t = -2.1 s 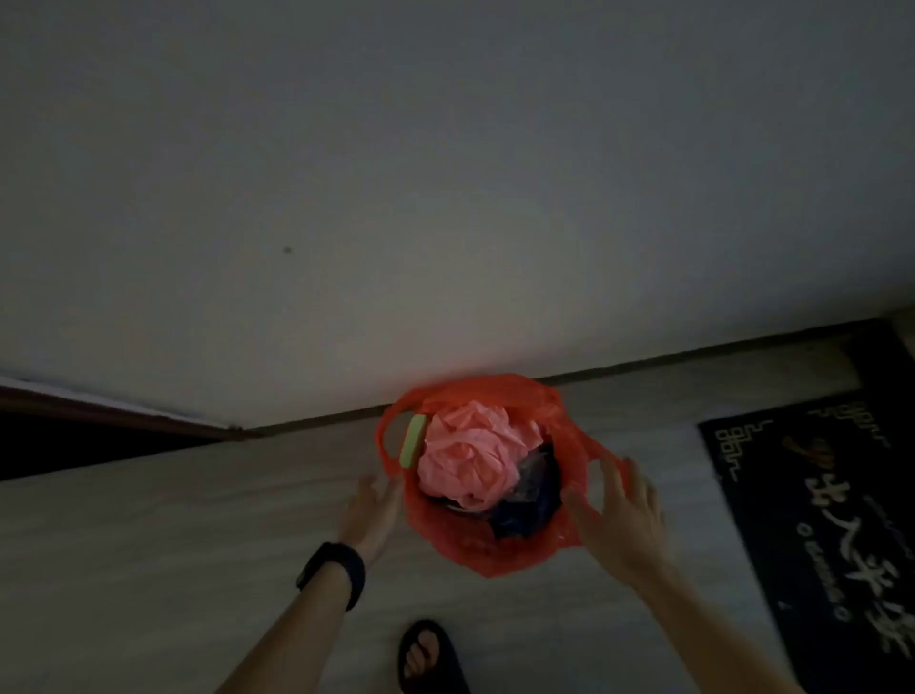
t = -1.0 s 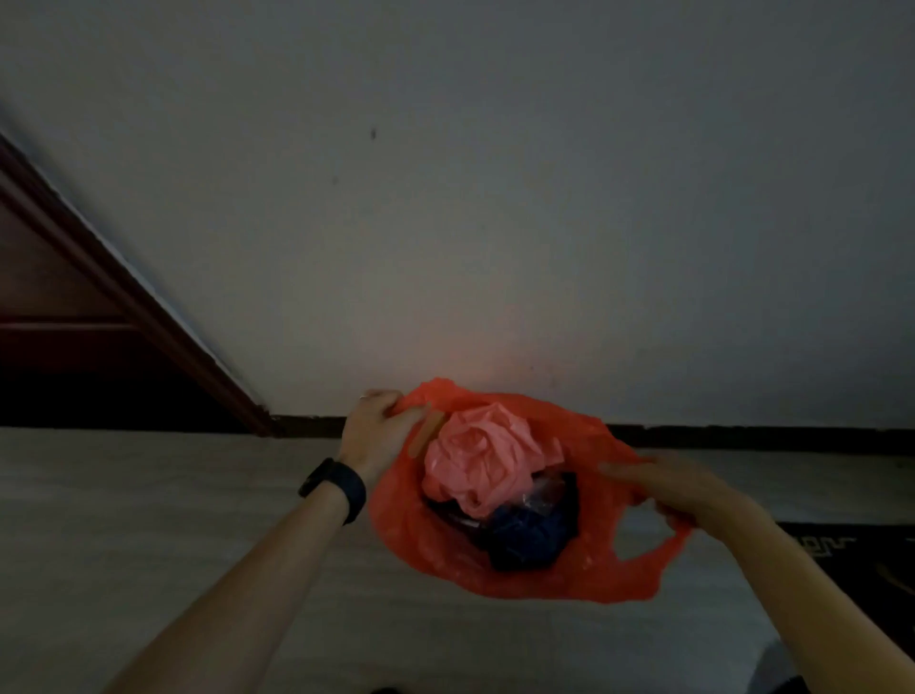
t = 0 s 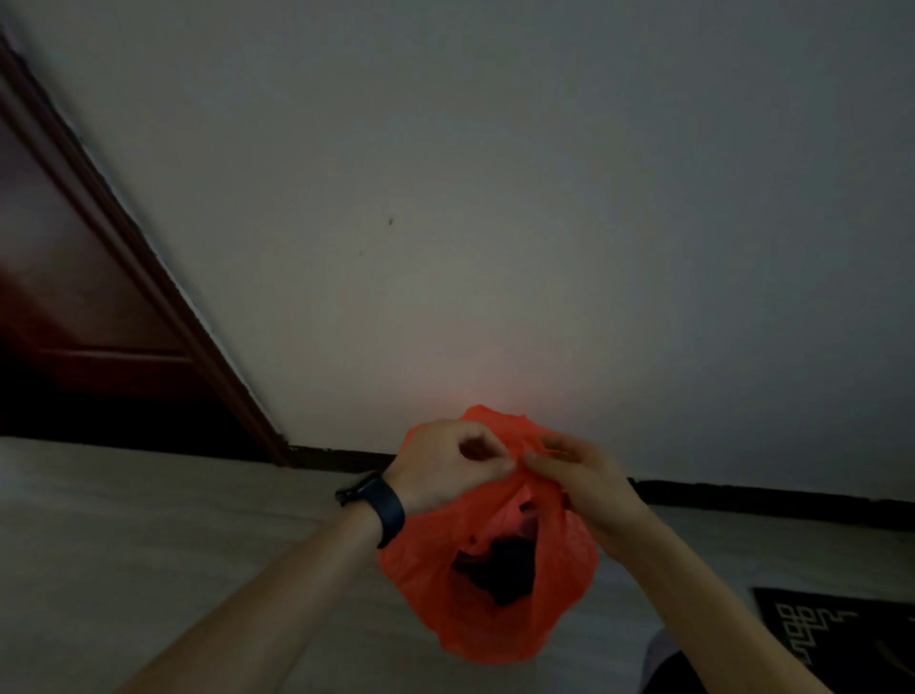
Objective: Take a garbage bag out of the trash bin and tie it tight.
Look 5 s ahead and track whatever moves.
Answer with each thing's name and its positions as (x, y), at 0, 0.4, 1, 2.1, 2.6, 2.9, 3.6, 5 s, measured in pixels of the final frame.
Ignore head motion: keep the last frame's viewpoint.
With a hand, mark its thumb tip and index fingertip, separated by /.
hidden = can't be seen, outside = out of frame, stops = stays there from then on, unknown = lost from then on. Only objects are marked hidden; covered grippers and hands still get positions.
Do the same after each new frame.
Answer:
red garbage bag with pink and dark trash: (489, 544) (489, 481) (501, 427) (229, 567) (261, 605) (243, 610) (231, 622) (233, 639)
left hand: (509, 461)/(504, 458) (403, 532)/(408, 547) (427, 571)/(437, 576) (241, 513)/(153, 443) (179, 580)/(178, 569) (156, 551)/(159, 580) (180, 610)/(177, 591) (201, 605)/(215, 606)
right hand: (522, 456)/(518, 444) (547, 362)/(533, 362) (608, 270)/(591, 273) (201, 394)/(175, 401) (304, 482)/(291, 473) (305, 588)/(316, 471) (211, 581)/(221, 503) (213, 603)/(221, 577)

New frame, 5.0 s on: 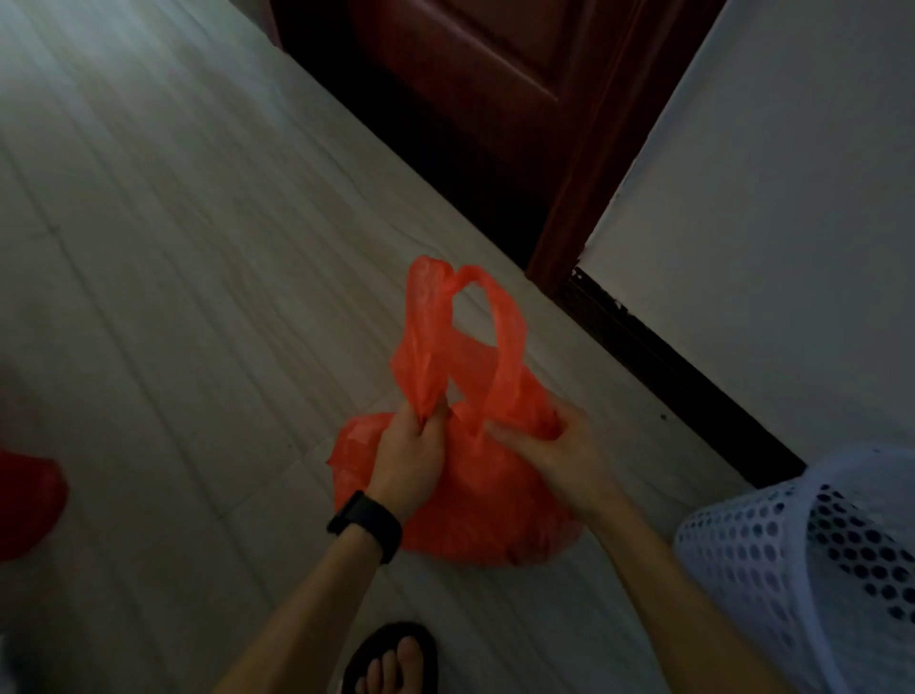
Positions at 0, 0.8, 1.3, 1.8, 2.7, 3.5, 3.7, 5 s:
red garbage bag with pink and dark trash: (465, 472) (461, 499) (467, 503) (464, 518) (465, 508) (441, 515) (449, 521) (443, 526)
left hand: (441, 397)/(451, 409) (469, 426)/(457, 419) (491, 470)/(486, 444) (467, 413)/(448, 455) (448, 402)/(461, 400) (361, 409)/(319, 418) (371, 438)/(337, 464) (486, 493)/(478, 477)
right hand: (480, 423)/(493, 392) (481, 442)/(475, 448) (520, 394)/(491, 414) (497, 461)/(501, 455) (549, 411)/(509, 418) (590, 448)/(574, 463) (586, 464)/(585, 474) (498, 433)/(474, 459)

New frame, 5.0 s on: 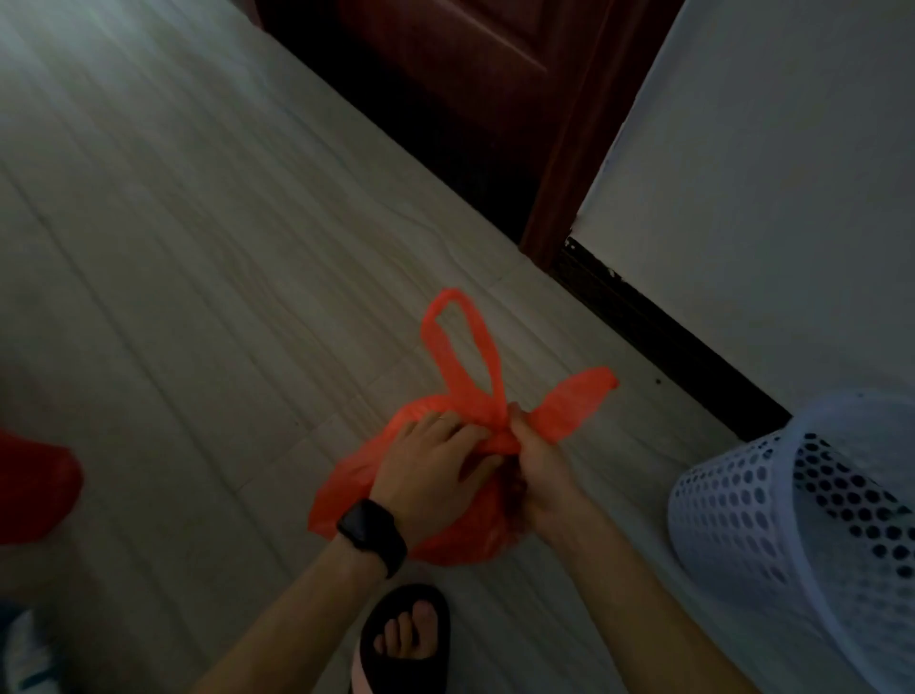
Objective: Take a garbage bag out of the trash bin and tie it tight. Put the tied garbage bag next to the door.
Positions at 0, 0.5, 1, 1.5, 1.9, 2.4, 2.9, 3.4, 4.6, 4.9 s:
red garbage bag with pink and dark trash: (450, 486) (440, 506) (454, 511) (471, 504) (467, 499) (459, 464) (451, 456) (428, 449) hidden hidden
left hand: (490, 453)/(482, 440) (476, 440)/(476, 450) (479, 423)/(478, 429) (489, 430)/(490, 438) (473, 406)/(475, 423) (437, 415)/(430, 425) (450, 446)/(432, 388) (474, 483)/(455, 407) unknown
right hand: (500, 397)/(477, 424) (485, 452)/(470, 448) (497, 419)/(518, 434) (494, 427)/(506, 432) (496, 408)/(492, 413) (531, 426)/(522, 439) (538, 435)/(532, 440) (521, 415)/(508, 415) unknown

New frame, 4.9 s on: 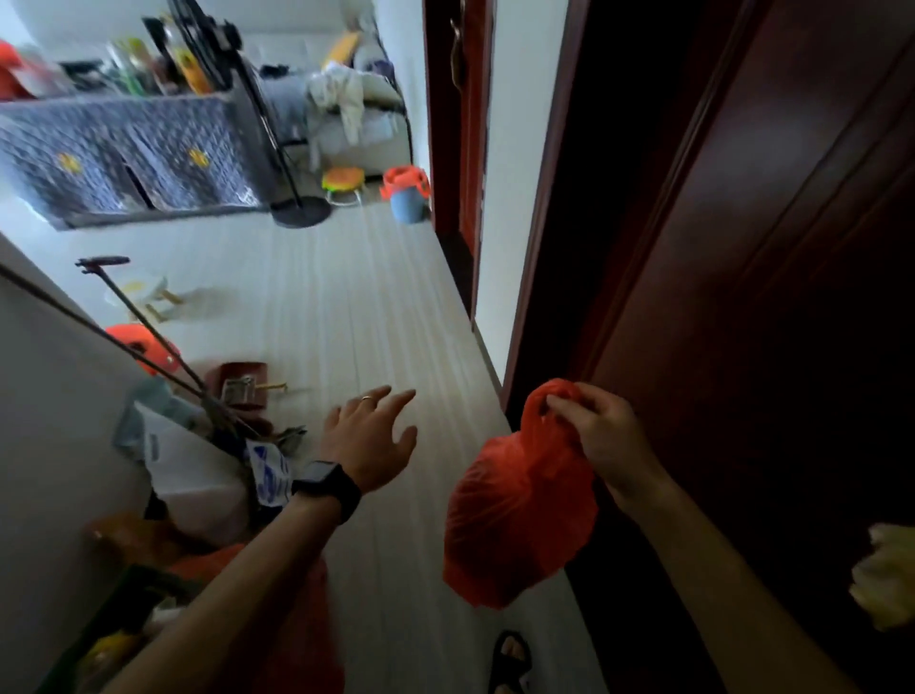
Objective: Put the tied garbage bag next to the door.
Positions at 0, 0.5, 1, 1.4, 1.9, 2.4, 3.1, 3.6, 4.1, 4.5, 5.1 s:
red garbage bag with pink and dark trash: (519, 508) (450, 285) (355, 177) (310, 140) (218, 97) (129, 77) (3, 64) outside outside outside outside
left hand: (415, 428)/(410, 386) (330, 266)/(318, 247) (271, 168)/(264, 157) (236, 138)/(229, 133) (150, 112)/(143, 112) (69, 97)/(59, 97) outside outside outside outside outside
right hand: (550, 402)/(542, 405) (441, 214)/(443, 221) (359, 132)/(359, 137) (298, 106)/(300, 109) (205, 71)/(207, 74) (111, 56)/(112, 58) outside outside outside outside outside

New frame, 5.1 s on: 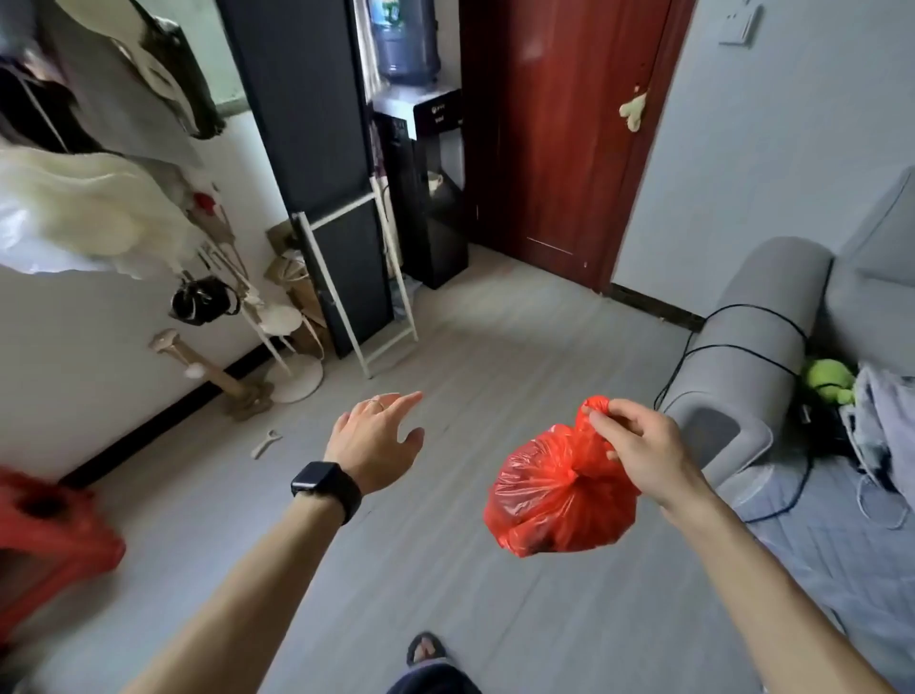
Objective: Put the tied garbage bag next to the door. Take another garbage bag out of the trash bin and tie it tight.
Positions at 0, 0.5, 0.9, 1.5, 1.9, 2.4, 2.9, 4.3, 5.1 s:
red garbage bag with pink and dark trash: (562, 489) (573, 273) (627, 226) (668, 208) (678, 228) (693, 265) (686, 279) hidden hidden
left hand: (422, 427)/(420, 388) (512, 247)/(520, 231) (581, 199)/(586, 186) (640, 165)/(645, 156) (665, 184)/(677, 170) (682, 216)/(692, 198) (673, 219)/(689, 202) (532, 154)/(509, 156) (534, 426)/(496, 465)
right hand: (586, 408)/(579, 409) (614, 231)/(609, 237) (647, 203)/(645, 205) (687, 200)/(684, 205) (694, 224)/(692, 231) (707, 260)/(704, 264) (693, 277)/(692, 283) (548, 110)/(536, 112) (448, 313)/(415, 328)

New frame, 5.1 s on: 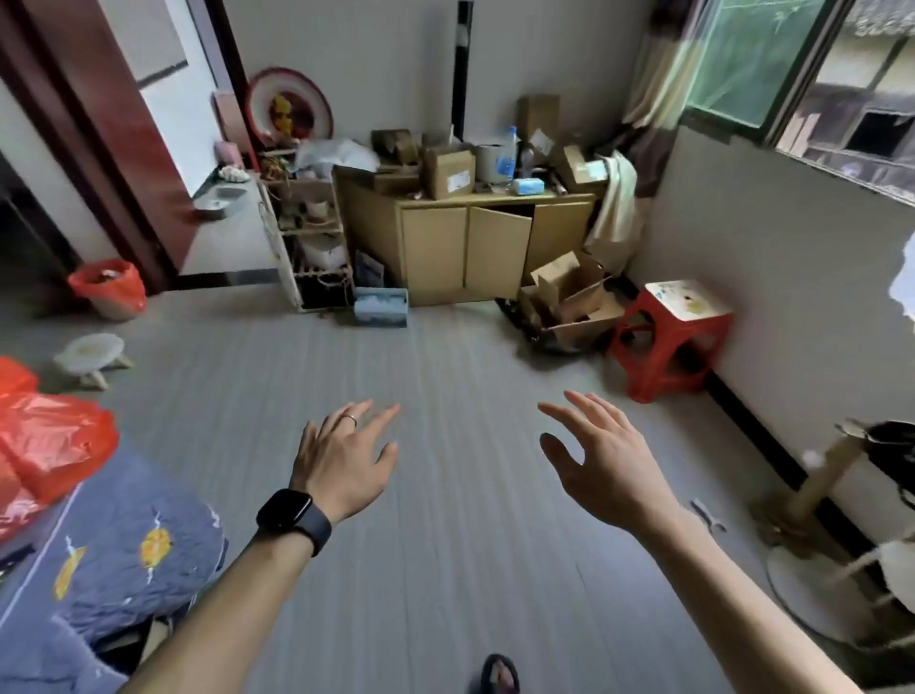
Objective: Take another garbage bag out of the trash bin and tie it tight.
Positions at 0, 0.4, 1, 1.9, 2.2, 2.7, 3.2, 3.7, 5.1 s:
red garbage bag with crumpled wrappers: (109, 286) (109, 286) (109, 286) (109, 286) (109, 286) (109, 286) (109, 286) (109, 286) (88, 269)
left hand: (390, 444)/(393, 405) (270, 320)/(263, 301) (163, 228)/(154, 218) (43, 182)/(33, 178) (16, 167)/(9, 166) outside (2, 172)/(5, 177) (50, 235)/(53, 240) (61, 253)/(57, 257)
right hand: (543, 437)/(541, 401) (390, 271)/(385, 257) (252, 185)/(252, 182) (116, 149)/(113, 147) (77, 143)/(76, 142) (52, 151)/(51, 152) (40, 167)/(43, 170) (86, 235)/(95, 236) (119, 254)/(120, 254)

